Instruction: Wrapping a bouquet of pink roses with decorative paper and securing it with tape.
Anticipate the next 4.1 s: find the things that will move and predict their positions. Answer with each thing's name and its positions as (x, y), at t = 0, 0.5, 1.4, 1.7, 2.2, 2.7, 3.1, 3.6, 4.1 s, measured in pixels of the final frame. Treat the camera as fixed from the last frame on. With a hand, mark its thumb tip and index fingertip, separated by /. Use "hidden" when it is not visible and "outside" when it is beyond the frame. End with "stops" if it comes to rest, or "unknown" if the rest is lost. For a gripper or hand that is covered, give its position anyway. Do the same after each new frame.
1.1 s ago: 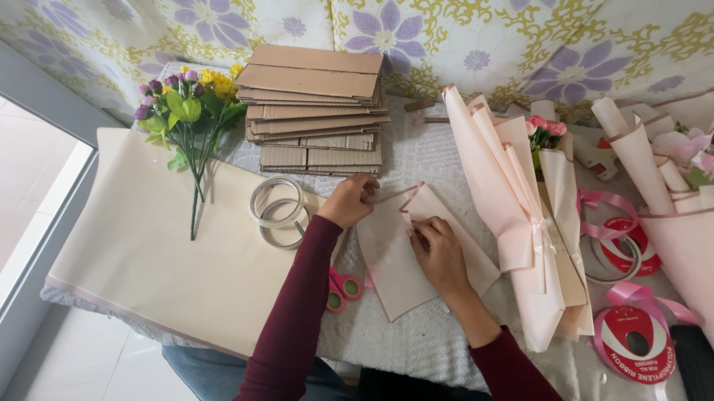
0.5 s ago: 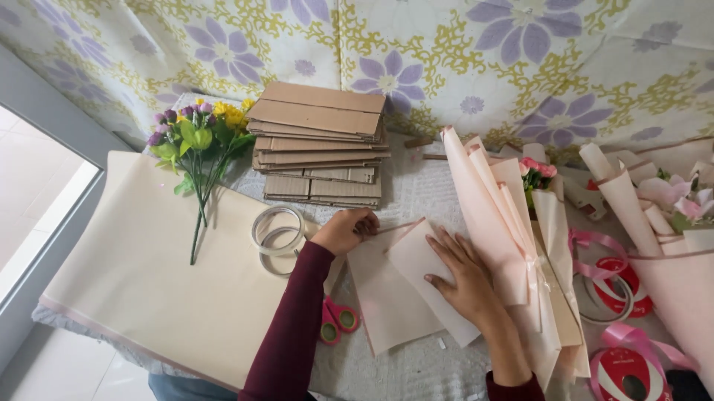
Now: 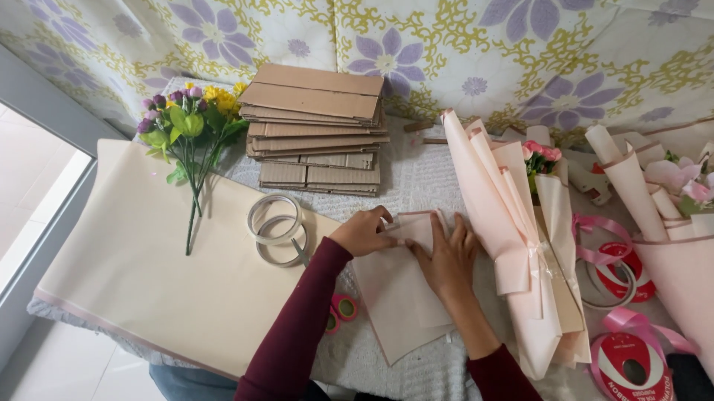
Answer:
small pale pink wrapping paper sheet with darker border: (404, 283) (407, 256) (410, 256) (417, 225) (431, 222) (427, 238) (420, 230) (416, 216) (407, 207)
left hand: (398, 243)/(389, 224) (389, 217)/(387, 222) (400, 221)/(398, 211) (442, 248)/(421, 210) (406, 216)/(413, 219) (404, 218)/(408, 218) (387, 189)/(394, 187) (359, 179)/(387, 180) (358, 179)/(363, 177)
right hand: (407, 242)/(434, 215) (430, 263)/(441, 226) (424, 258)/(434, 246) (434, 240)/(447, 241) (447, 239)/(493, 212) (457, 223)/(463, 230) (447, 231)/(466, 245) (429, 241)/(431, 221) (483, 229)/(438, 212)

